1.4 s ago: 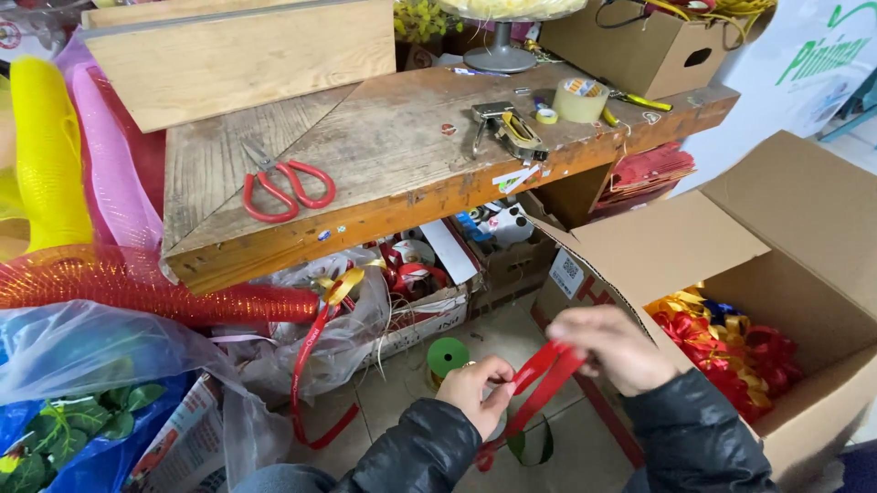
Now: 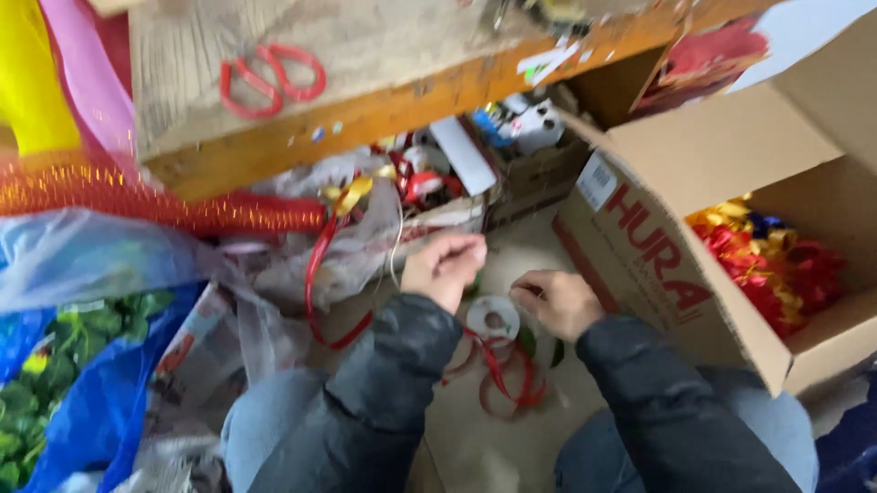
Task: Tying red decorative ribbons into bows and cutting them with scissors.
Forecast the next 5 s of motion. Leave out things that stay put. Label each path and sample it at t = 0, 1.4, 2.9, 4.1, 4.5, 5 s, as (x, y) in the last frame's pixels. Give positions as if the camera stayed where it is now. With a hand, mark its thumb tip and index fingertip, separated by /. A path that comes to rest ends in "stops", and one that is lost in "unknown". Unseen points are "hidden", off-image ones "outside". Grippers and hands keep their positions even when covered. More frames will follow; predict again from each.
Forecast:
red printed ribbon: (502, 367) (476, 236) (513, 276) (482, 263) (490, 262) (500, 269)
left hand: (489, 250)/(482, 239) (470, 247)/(474, 239) (513, 291)/(502, 270) (489, 258)/(486, 257) (500, 260)/(496, 258) (507, 267)/(504, 266)
right hand: (512, 292)/(510, 292) (554, 245)/(541, 232) (541, 234)/(521, 229) (762, 219)/(760, 220) (565, 273)/(557, 260) (540, 279)/(535, 264)

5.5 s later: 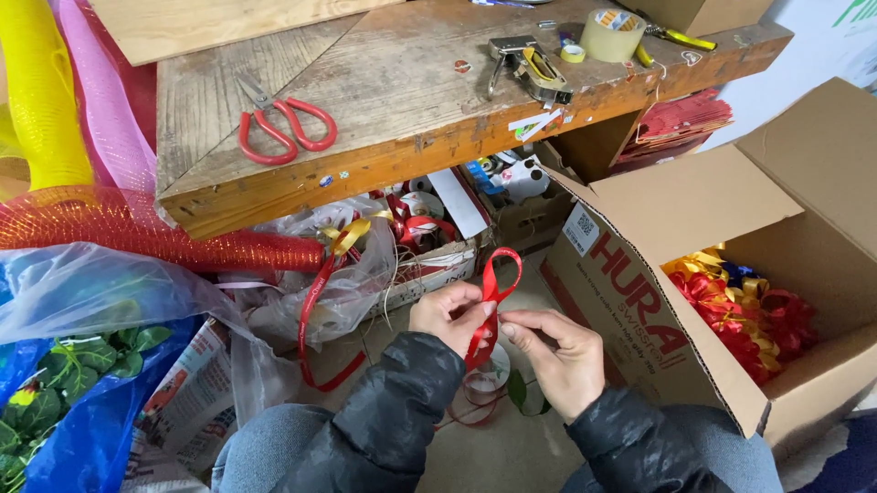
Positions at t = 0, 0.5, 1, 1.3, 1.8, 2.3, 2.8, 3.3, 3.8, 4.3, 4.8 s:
red printed ribbon: (491, 308) (496, 311) (498, 309) (501, 308) (504, 314) (510, 314) (517, 317) (520, 316) (520, 315) (529, 315) (648, 257)
left hand: (492, 304)/(492, 308) (500, 307)/(498, 305) (497, 308)/(499, 304) (492, 309)/(499, 299) (497, 311)/(500, 302) (500, 310)/(508, 305) (510, 320)/(516, 314) (512, 320)/(514, 310) (513, 313)/(519, 311) (512, 316)/(517, 314) (521, 352)/(516, 309)
right hand: (507, 330)/(504, 318) (518, 322)/(513, 308) (527, 320)/(519, 308) (532, 318)/(525, 308) (527, 320)/(519, 306) (529, 317)/(511, 302) (523, 324)/(511, 300) (525, 320)/(518, 303) (526, 321)/(522, 302) (522, 311)/(519, 304) (666, 234)/(656, 235)

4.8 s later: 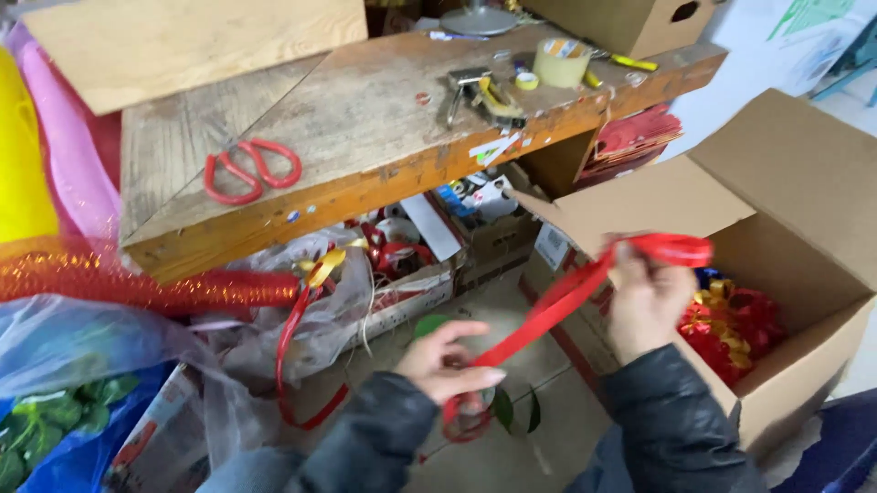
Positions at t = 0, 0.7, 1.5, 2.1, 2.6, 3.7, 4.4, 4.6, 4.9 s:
red printed ribbon: (603, 271) (509, 374) (468, 348) (496, 330) (498, 331) (494, 335) (499, 334) (512, 333) (511, 344)
left hand: (492, 373)/(487, 330) (449, 319)/(451, 362) (438, 302)/(452, 301) (449, 310)/(431, 294) (479, 333)/(474, 305) (473, 332)/(469, 296) (481, 353)/(484, 304) (473, 342)/(465, 304) (488, 340)/(487, 332)
right hand: (617, 248)/(608, 249) (485, 402)/(479, 399) (480, 388)/(467, 378) (495, 321)/(491, 317) (495, 319)/(489, 311) (487, 325)/(485, 318) (490, 335)/(483, 317) (508, 336)/(497, 318) (502, 347)/(499, 348)

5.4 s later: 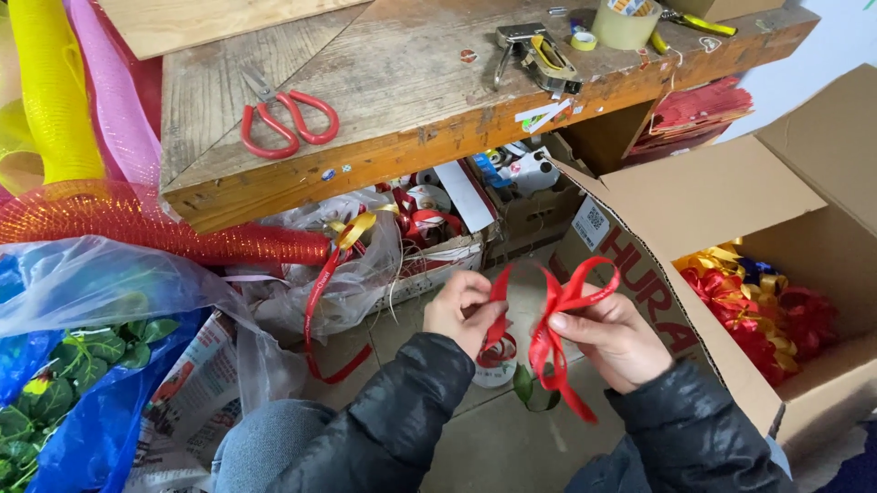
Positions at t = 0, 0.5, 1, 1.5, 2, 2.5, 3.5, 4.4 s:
red printed ribbon: (551, 318) (543, 312) (532, 314) (536, 308) (532, 311) (528, 315) (504, 389) (542, 313)
left hand: (506, 304)/(496, 291) (505, 318)/(512, 286) (504, 321)/(514, 290) (517, 318)/(516, 281) (519, 322)/(519, 286) (519, 319)/(520, 283) (470, 291)/(467, 268) (479, 285)/(475, 278)
right hand: (551, 323)/(543, 306) (543, 316)/(536, 300) (528, 313)/(524, 296) (537, 301)/(529, 291) (527, 309)/(521, 297) (512, 313)/(506, 298) (496, 424)/(492, 417) (528, 311)/(527, 304)

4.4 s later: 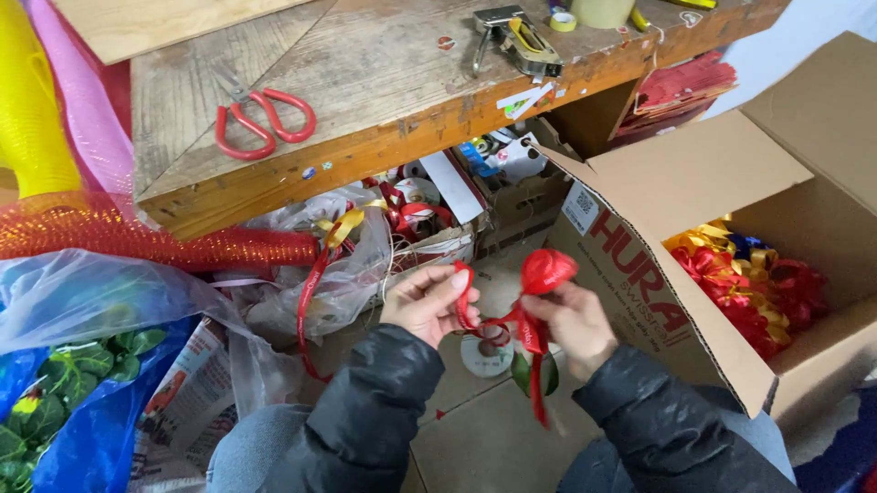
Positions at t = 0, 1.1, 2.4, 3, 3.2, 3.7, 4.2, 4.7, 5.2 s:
red printed ribbon: (530, 304) (525, 299) (519, 300) (517, 313) (534, 302) (536, 328) (533, 322) (531, 310) (527, 312)
left hand: (466, 279)/(462, 273) (495, 314)/(484, 276) (491, 314)/(488, 270) (502, 316)/(503, 280) (489, 317)/(485, 263) (502, 298)/(501, 288) (487, 298)/(481, 288) (492, 315)/(495, 284) (493, 316)/(497, 287)
right hand: (517, 302)/(516, 296) (522, 292)/(514, 283) (510, 294)/(508, 290) (493, 310)/(491, 290) (526, 303)/(518, 285) (527, 332)/(510, 309) (526, 326)/(521, 313) (525, 309)/(524, 297) (514, 313)/(513, 299)

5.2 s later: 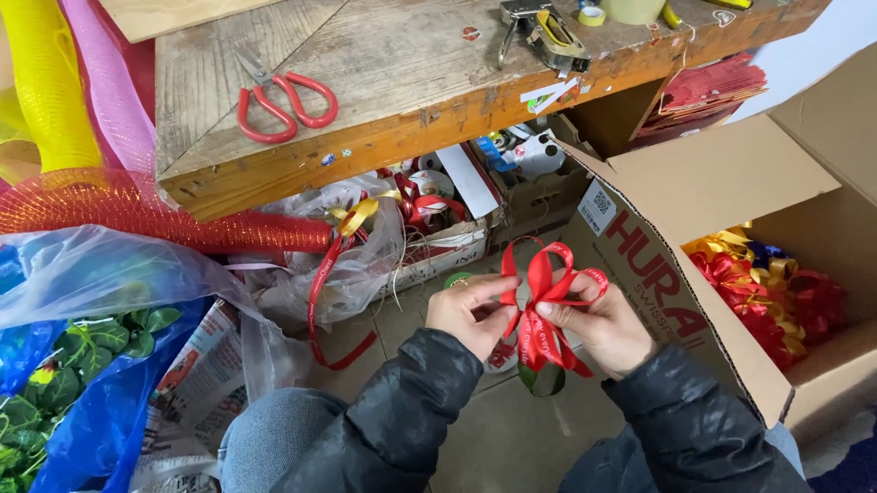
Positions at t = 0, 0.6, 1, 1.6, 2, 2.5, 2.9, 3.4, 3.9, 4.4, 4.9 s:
red printed ribbon: (543, 307) (549, 298) (539, 300) (542, 301) (626, 233) (786, 175) (514, 417) (526, 371) (482, 430) (472, 414) (499, 392)
left hand: (507, 310)/(513, 280) (515, 310)/(512, 276) (522, 312)/(518, 277) (517, 315)/(500, 246) (487, 334)/(501, 315) (481, 340)/(487, 354) (428, 220)/(451, 206) (536, 313)/(519, 350) (504, 342)/(501, 333) (486, 278)/(462, 334) (515, 305)/(524, 326)
right hand: (530, 308)/(529, 294) (539, 296)/(534, 278) (530, 300)/(521, 280) (536, 298)/(532, 282) (617, 237)/(622, 244) (787, 179)/(789, 143) (530, 443)/(511, 441) (513, 410)/(495, 399) (472, 435)/(458, 418) (463, 430)/(448, 418) (484, 405)/(475, 394)

